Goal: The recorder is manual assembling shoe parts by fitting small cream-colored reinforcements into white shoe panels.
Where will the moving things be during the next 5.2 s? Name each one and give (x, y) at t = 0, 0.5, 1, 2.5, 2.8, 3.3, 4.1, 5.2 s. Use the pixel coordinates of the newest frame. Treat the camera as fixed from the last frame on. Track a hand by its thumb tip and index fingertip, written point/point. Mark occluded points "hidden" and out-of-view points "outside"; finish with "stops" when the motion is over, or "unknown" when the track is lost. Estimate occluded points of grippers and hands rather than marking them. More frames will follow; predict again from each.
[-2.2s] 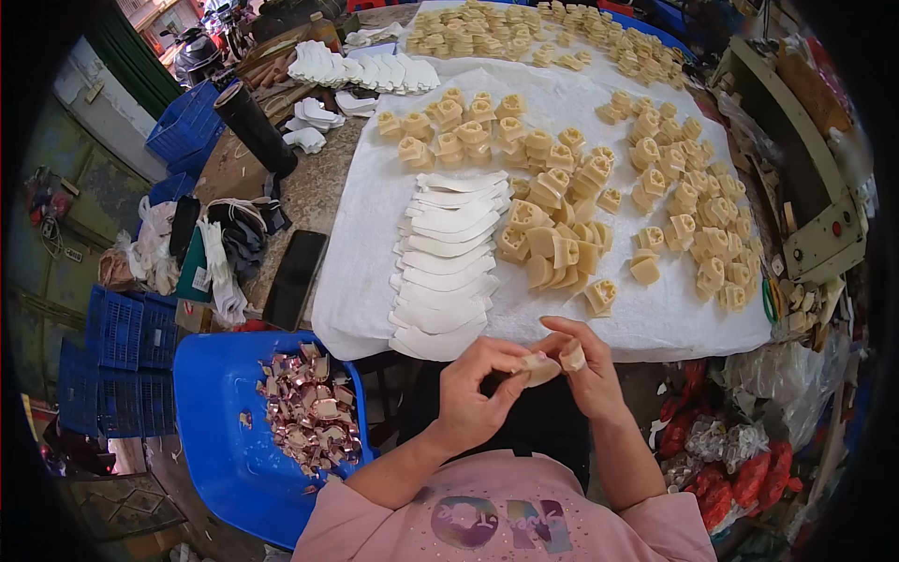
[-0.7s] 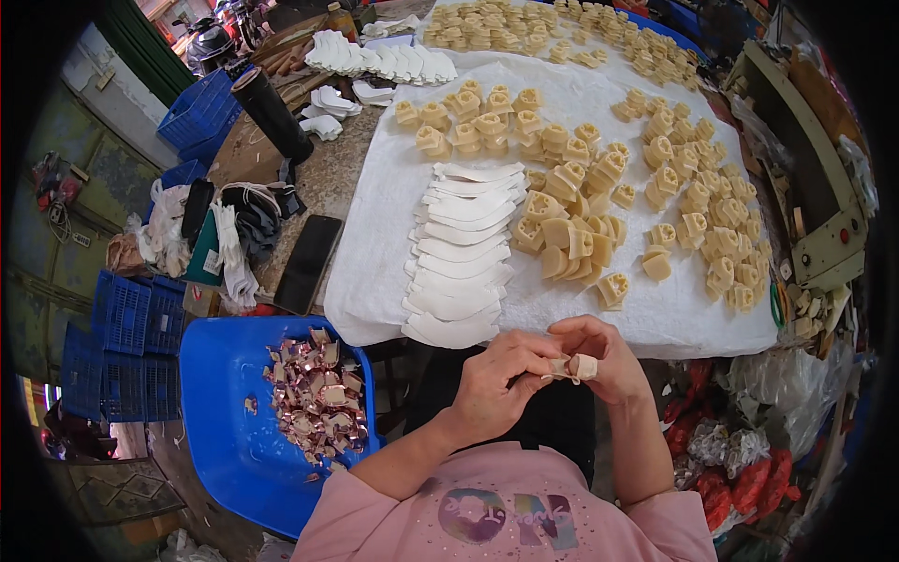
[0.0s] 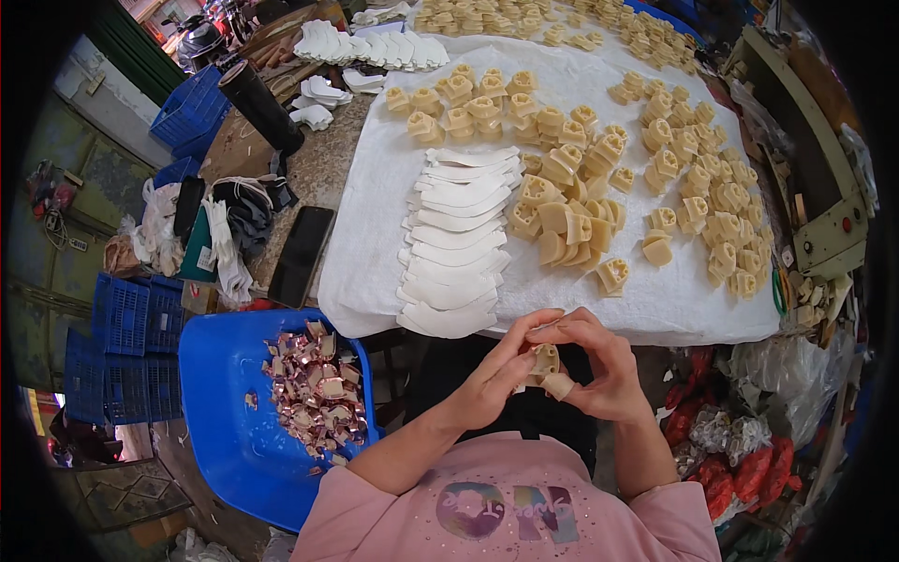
cream heel block with metallic pink wrap: (542, 362) (551, 368) (538, 349) (549, 352) (550, 364) (539, 362) (536, 344) (525, 340)
left hand: (536, 356)/(555, 313) (538, 359)/(548, 307) (532, 343)/(536, 305) (549, 370)/(547, 327) (546, 376)/(553, 334) (532, 372)/(541, 333) (548, 355)/(530, 327) (535, 357)/(523, 331)
right hand: (544, 375)/(552, 329) (553, 341)/(533, 341) (551, 355)/(527, 331) (575, 320)/(558, 325) (565, 341)/(560, 343) (548, 348)/(553, 349) (562, 323)/(532, 323) (529, 352)/(542, 335)

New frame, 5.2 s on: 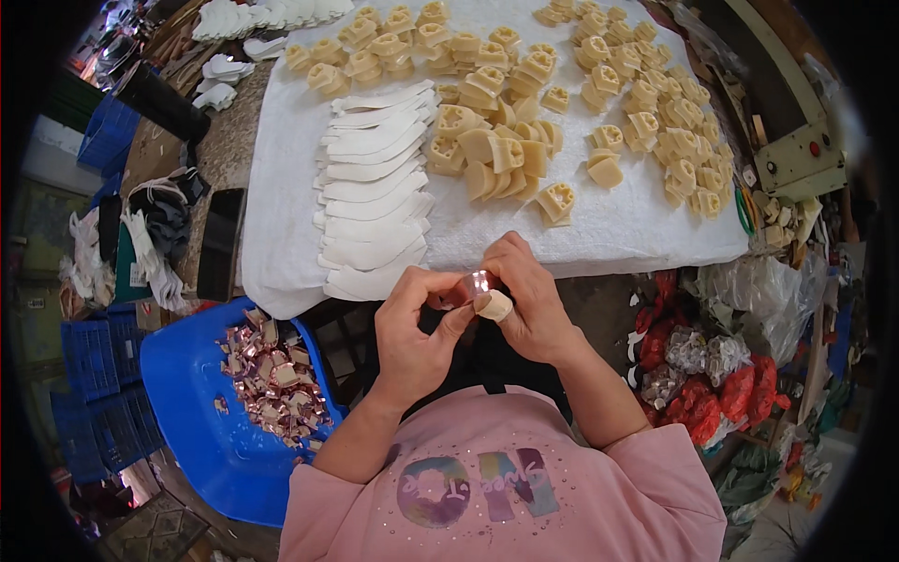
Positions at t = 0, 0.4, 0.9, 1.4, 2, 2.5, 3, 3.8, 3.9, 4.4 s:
cream heel block with metallic pink wrap: (462, 291) (386, 303) hidden hidden hidden hidden hidden hidden hidden hidden
white curved panel with metallic pink face: (368, 289) (368, 289) (368, 289) (364, 280) (380, 273) (437, 200) (444, 209) (442, 271) (452, 263) (449, 259)
left hand: (477, 308)/(459, 281) (384, 314)/(374, 298) (245, 376)/(230, 365) (370, 286)/(383, 280) (392, 277)/(404, 284) (391, 280)/(405, 279) (410, 303)/(415, 291) (461, 293)/(486, 285) (457, 273)/(483, 278) (435, 258)/(458, 240)
right hand: (469, 304)/(481, 282) (434, 303)/(437, 281) (405, 300)/(393, 288) (412, 276)/(400, 273) (410, 276)/(401, 262) (459, 199)/(451, 198) (486, 232)/(486, 206) (495, 285)/(486, 268) (491, 296)/(482, 276) (558, 257)/(566, 230)

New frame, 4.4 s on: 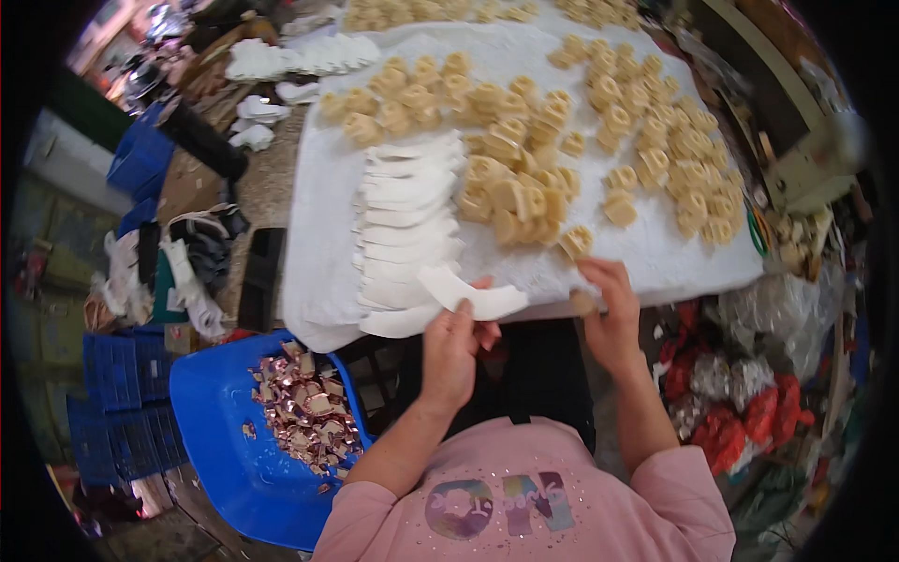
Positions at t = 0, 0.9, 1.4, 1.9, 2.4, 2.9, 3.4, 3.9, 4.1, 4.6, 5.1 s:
white curved panel with metallic pink face: (473, 299) (470, 306) (492, 307) (471, 310) (447, 316) (456, 332) (461, 326) (479, 322) (489, 318) (490, 354) (487, 355)
cream plastic heel block: (575, 251) (573, 249) (589, 246) (621, 235) (510, 327) (493, 348) (493, 335) (489, 329) (493, 326) (502, 349) (497, 365)
left hand: (460, 299)/(481, 282) (454, 301)/(477, 282) (478, 302)/(503, 290) (454, 307)/(481, 293) (429, 316)/(455, 295) (450, 343)/(485, 313) (456, 340)/(473, 308) (462, 336)/(470, 327) (473, 336)/(475, 319) (481, 349)/(484, 329) (495, 354)/(483, 349)
right hand: (574, 293)/(579, 268) (590, 256)/(580, 229) (603, 256)/(594, 223) (620, 242)/(626, 221) (514, 334)/(524, 307) (500, 341)/(504, 333) (501, 332)/(507, 320) (515, 345)/(507, 342) (513, 343)/(505, 343) (515, 353)/(506, 343) (517, 363)/(502, 359)

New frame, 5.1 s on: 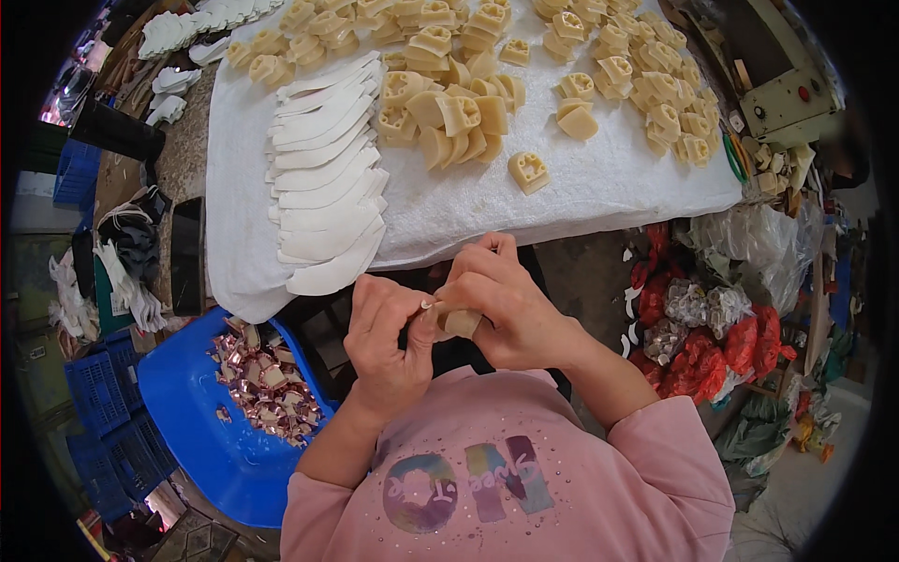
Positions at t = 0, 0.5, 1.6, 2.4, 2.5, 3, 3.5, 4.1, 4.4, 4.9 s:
white curved panel with metallic pink face: (430, 303) (435, 272) (441, 281) (431, 278) (439, 279) (453, 278) (441, 275) (434, 290) (438, 304) (426, 284)
cream plastic heel block: (444, 315) (423, 297) (439, 291) (440, 291) (446, 291) (462, 288) (462, 274) (451, 307) (458, 323) (443, 298)
left hand: (440, 302)/(425, 297) (421, 312)/(416, 309) (432, 311)/(432, 306) (431, 295)/(422, 283) (429, 291)/(421, 277) (448, 291)/(437, 281) (441, 332)/(442, 289) (404, 304)/(420, 230) (436, 319)/(426, 244) (423, 282)/(420, 237)
right hand: (470, 309)/(450, 307) (441, 320)/(436, 302) (468, 290)/(445, 274) (461, 260)/(443, 238) (461, 275)/(442, 255) (454, 278)/(461, 266) (463, 296)/(453, 232) (454, 274)/(430, 261) (439, 300)/(426, 300) (446, 295)/(415, 264)

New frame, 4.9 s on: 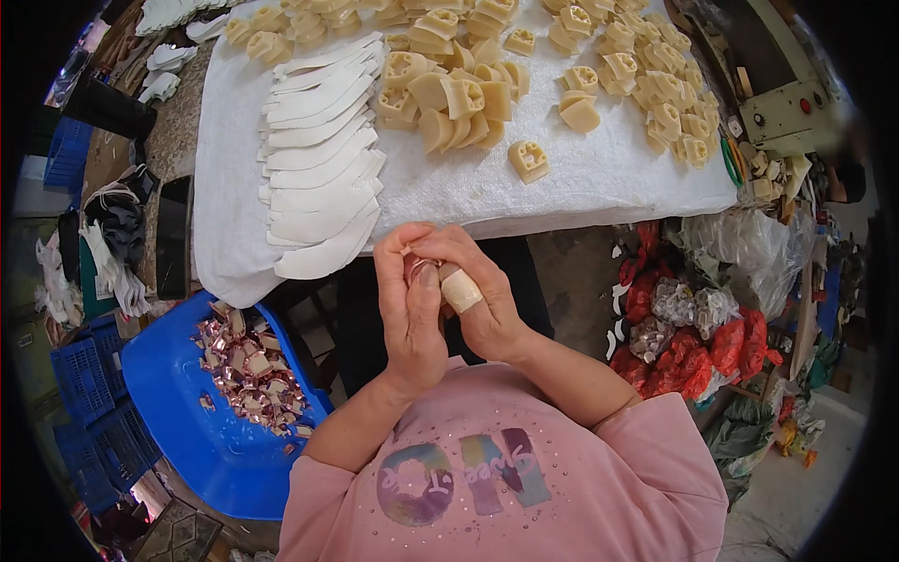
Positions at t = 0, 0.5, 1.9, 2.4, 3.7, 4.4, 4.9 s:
cream plastic heel block: (438, 285) (424, 267) (439, 271) (426, 269) hidden hidden hidden
white curved panel with metallic pink face: (327, 257) (327, 257) (327, 257) (327, 257) (327, 257) (334, 243) (401, 258)
left hand: (419, 268)/(416, 221) (453, 320)/(385, 213) (456, 269)/(419, 253) (444, 269)/(410, 248) (304, 255)/(260, 206) (303, 261)/(287, 215) (432, 269)/(428, 223)
right hand: (442, 282)/(411, 249) (427, 273)/(434, 248) (464, 243)/(433, 237) (434, 261)/(424, 236) (319, 222)/(298, 210) (345, 184)/(342, 175) (418, 265)/(411, 247)

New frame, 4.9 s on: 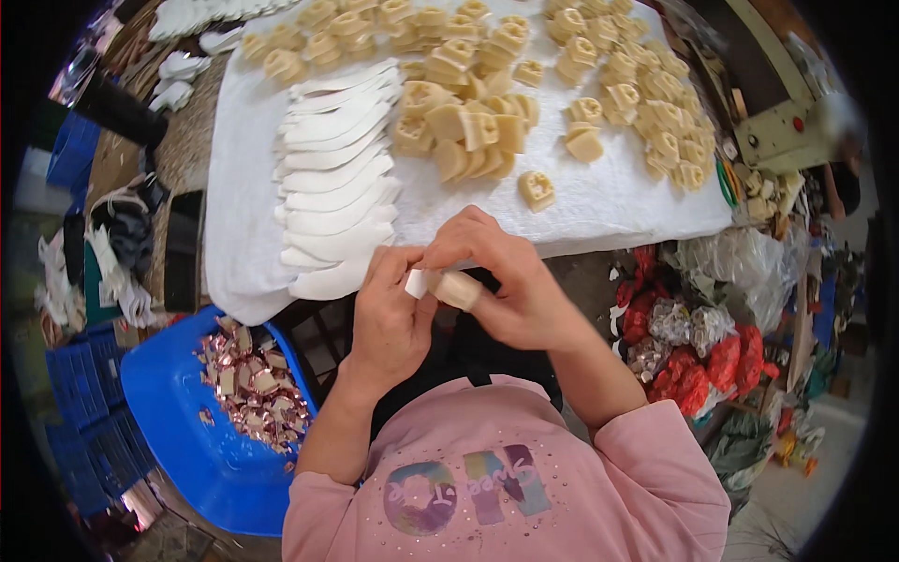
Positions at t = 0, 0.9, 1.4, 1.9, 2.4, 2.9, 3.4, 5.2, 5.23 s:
cream plastic heel block: (537, 190) (463, 286) (452, 293) (439, 284) (446, 278) (460, 308) (458, 323) (482, 325) (483, 327)
white curved panel with metallic pink face: (420, 282) (406, 273) (413, 284) (412, 277) (436, 270) (446, 315) (448, 312) (482, 313) (483, 315)
left hand: (450, 294)/(447, 250) (404, 279)/(437, 247) (409, 292)/(441, 258) (394, 289)/(402, 263) (435, 297)/(431, 272) (450, 327)/(447, 297) (459, 306)/(442, 308) (471, 323)/(455, 331) (472, 325)/(457, 333)
right hand: (439, 290)/(435, 273) (469, 283)/(479, 264) (460, 291)/(464, 276) (467, 295)/(459, 289) (468, 295)/(464, 299) (463, 312)/(463, 301) (478, 319)/(467, 316) (482, 310)/(467, 277) (481, 315)/(465, 282)

